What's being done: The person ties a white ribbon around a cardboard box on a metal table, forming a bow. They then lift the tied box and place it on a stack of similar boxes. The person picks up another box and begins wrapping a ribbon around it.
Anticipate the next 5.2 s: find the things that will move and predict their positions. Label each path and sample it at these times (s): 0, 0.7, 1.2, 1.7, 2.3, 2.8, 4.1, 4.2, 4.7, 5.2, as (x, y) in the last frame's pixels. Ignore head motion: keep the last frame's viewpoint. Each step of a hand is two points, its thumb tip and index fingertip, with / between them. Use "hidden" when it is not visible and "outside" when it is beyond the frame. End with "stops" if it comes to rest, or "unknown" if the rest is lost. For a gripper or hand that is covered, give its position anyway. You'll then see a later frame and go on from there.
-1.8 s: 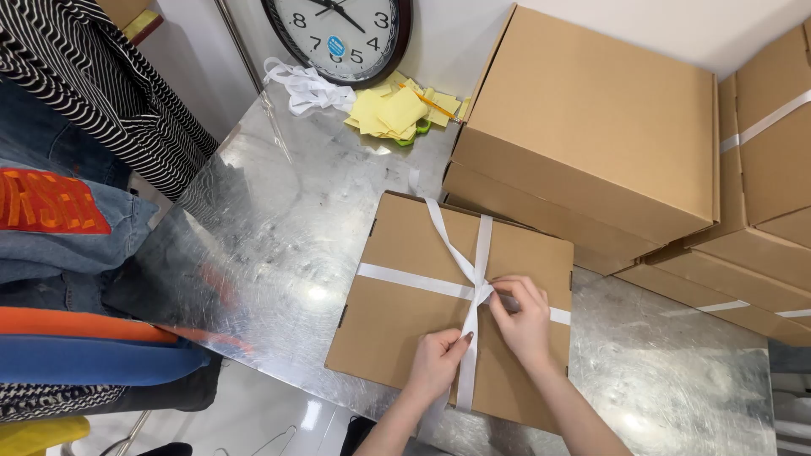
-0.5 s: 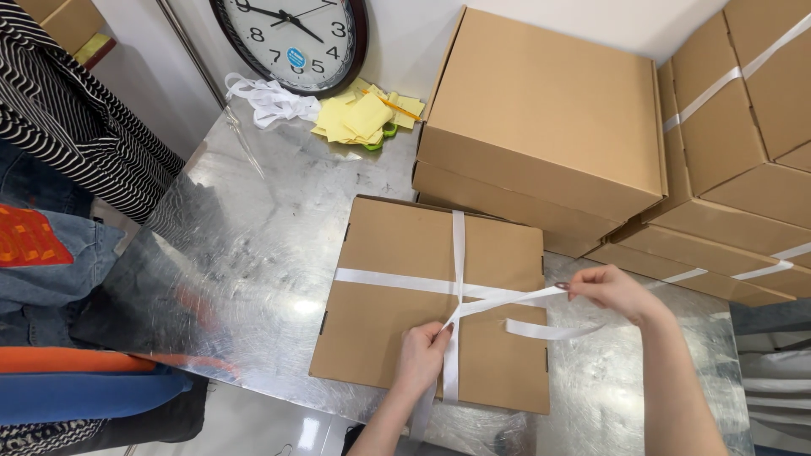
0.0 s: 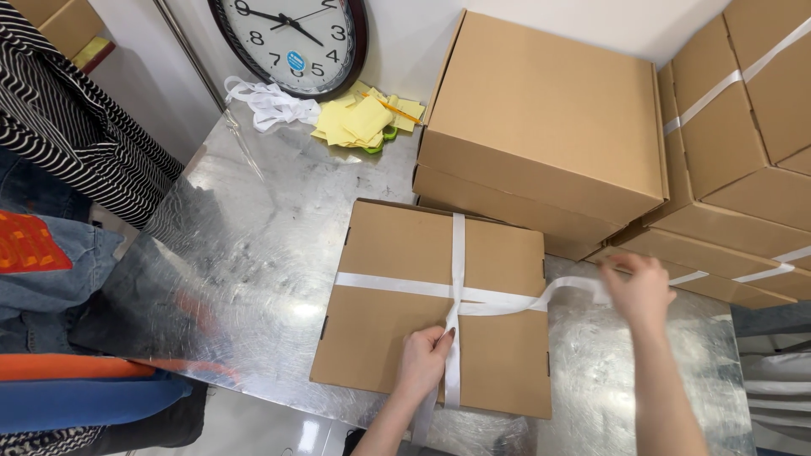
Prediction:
left hand: (450, 332)/(431, 354) (452, 333)/(432, 354) (446, 327)/(439, 351) (437, 337)/(428, 353) (435, 339)/(427, 349) (444, 341)/(446, 345) (438, 343)/(444, 345) (440, 342)/(444, 345) (442, 344)/(444, 348) (442, 340)/(435, 346)
right hand: (601, 264)/(608, 262) (481, 310)/(482, 310) (488, 291)/(491, 296) (490, 276)/(492, 287) (485, 274)/(489, 284) (485, 273)/(487, 282) (486, 315)/(456, 290) (486, 317)/(456, 289) (477, 318)/(456, 286) (468, 317)/(457, 287)

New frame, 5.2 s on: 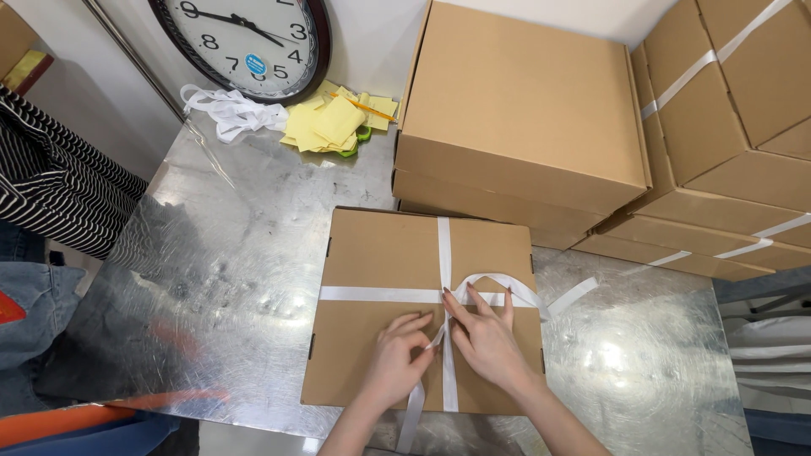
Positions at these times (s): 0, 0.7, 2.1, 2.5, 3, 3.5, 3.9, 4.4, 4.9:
white ribbon: (446, 299) (445, 300) (445, 308) (450, 303) (454, 294) (459, 290) (468, 282) stops
left hand: (433, 350)/(427, 356) (415, 336)/(410, 352) (438, 329)/(431, 315) (452, 325)/(457, 311) (450, 306)/(452, 311) (454, 301)/(462, 305) (471, 292)/(479, 290) (470, 286)/(475, 286) (466, 283)/(472, 280)
right hand: (458, 325)/(445, 294) (437, 339)/(445, 293) (450, 308)/(444, 308) (454, 302)/(451, 310) (495, 297)/(485, 274) (499, 275)/(497, 274) (497, 277)/(495, 275) (496, 267)/(491, 257) (477, 280)/(474, 293)

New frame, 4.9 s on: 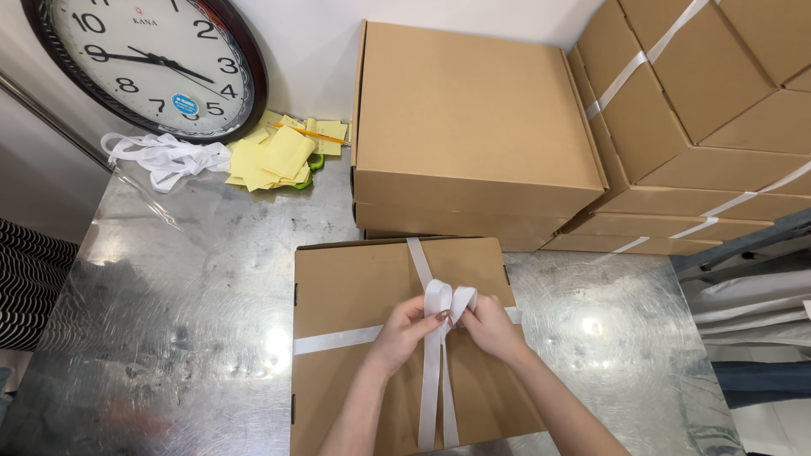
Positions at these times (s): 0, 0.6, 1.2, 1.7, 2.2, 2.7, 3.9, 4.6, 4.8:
white ribbon: (445, 307) (445, 307) (444, 325) (436, 328) (434, 329) (424, 329) (422, 320) (430, 327) (432, 327)
left hand: (446, 317)/(451, 311) (450, 316)/(454, 313) (423, 325)/(423, 346) (413, 349)/(410, 355) (417, 351)/(416, 358) (411, 344)/(414, 351) (399, 319)/(407, 322) (422, 324)/(417, 332) (425, 330)/(414, 338)
right hand: (456, 306)/(455, 320) (443, 309)/(442, 318) (460, 293)/(465, 298) (459, 297)/(464, 304) (438, 310)/(426, 308) (428, 313)/(425, 322) (418, 324)/(416, 324) (422, 309)/(423, 313) (424, 305)/(431, 312)

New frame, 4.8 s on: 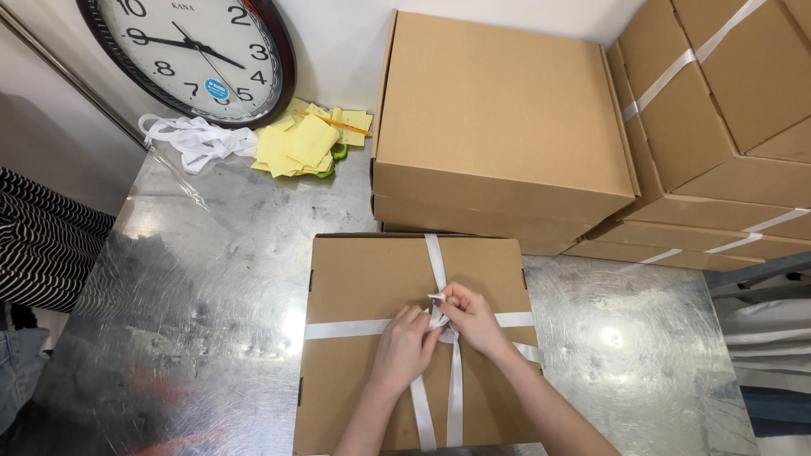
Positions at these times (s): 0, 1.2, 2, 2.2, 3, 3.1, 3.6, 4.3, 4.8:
left hand: (436, 326)/(424, 334) (441, 323)/(438, 333) (419, 308)/(430, 344) (411, 322)/(407, 346) (404, 344)/(400, 374) (394, 356)/(404, 375) (411, 335)/(405, 375) (406, 344)/(403, 350) (397, 336)/(399, 344)
right hand: (437, 302)/(443, 309) (441, 295)/(441, 298) (450, 302)/(456, 321) (463, 301)/(465, 314) (499, 299)/(507, 313) (504, 298)/(512, 315) (494, 364)/(504, 375) (474, 311)/(463, 299) (450, 303)/(444, 275)

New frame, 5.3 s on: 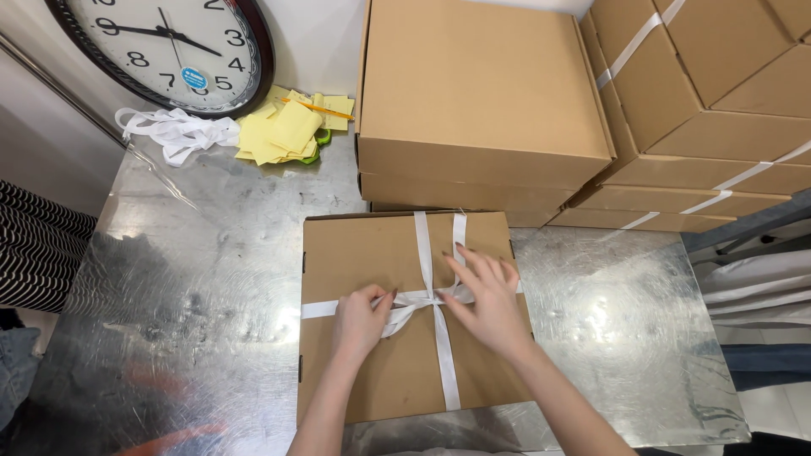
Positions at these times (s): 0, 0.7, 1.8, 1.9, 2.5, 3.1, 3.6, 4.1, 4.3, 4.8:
white ribbon: (433, 299) (429, 300) (418, 302) (416, 302) (416, 302) (430, 299) (430, 299) (439, 308) stops
left hand: (389, 300)/(391, 305) (390, 293)/(388, 315) (376, 273)/(375, 294) (376, 270)/(374, 291) (364, 255)/(362, 276) (415, 331)/(396, 325) (421, 330)/(402, 337) (399, 342)/(401, 349) (397, 347)/(401, 353) (375, 314)/(371, 308)
right hand: (444, 295)/(445, 257) (414, 351)/(409, 324) (426, 345)/(408, 322) (425, 345)/(409, 321) (427, 344)/(409, 321) (450, 345)/(438, 323) (476, 299)/(497, 313) (491, 292)/(498, 306) (493, 291)/(497, 303) (524, 290)/(526, 283)

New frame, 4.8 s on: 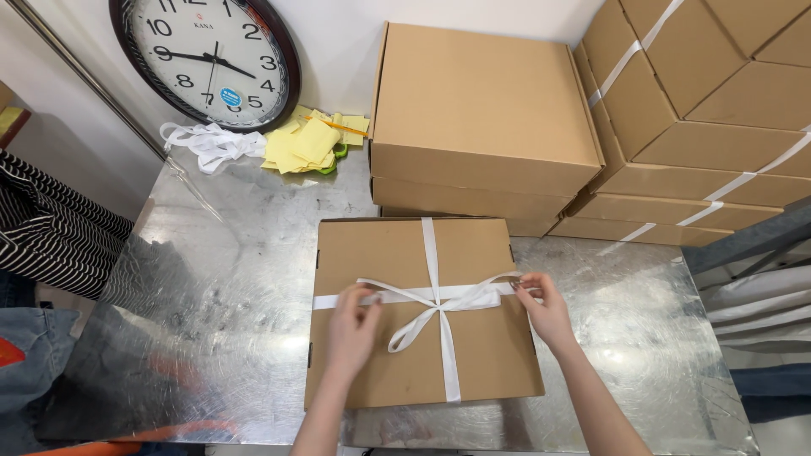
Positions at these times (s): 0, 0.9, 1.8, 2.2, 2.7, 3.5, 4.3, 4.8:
flat brown cardboard box: (419, 308) (413, 314) (449, 398) outside outside outside hidden hidden
white ribbon: (438, 305) (428, 310) (473, 400) outside outside hidden hidden hidden
left hand: (378, 302)/(375, 298) (308, 356)/(310, 340) outside outside outside unknown
right hand: (519, 288)/(521, 283) (509, 351)/(502, 342) (598, 455)/(571, 429) outside outside outside unknown

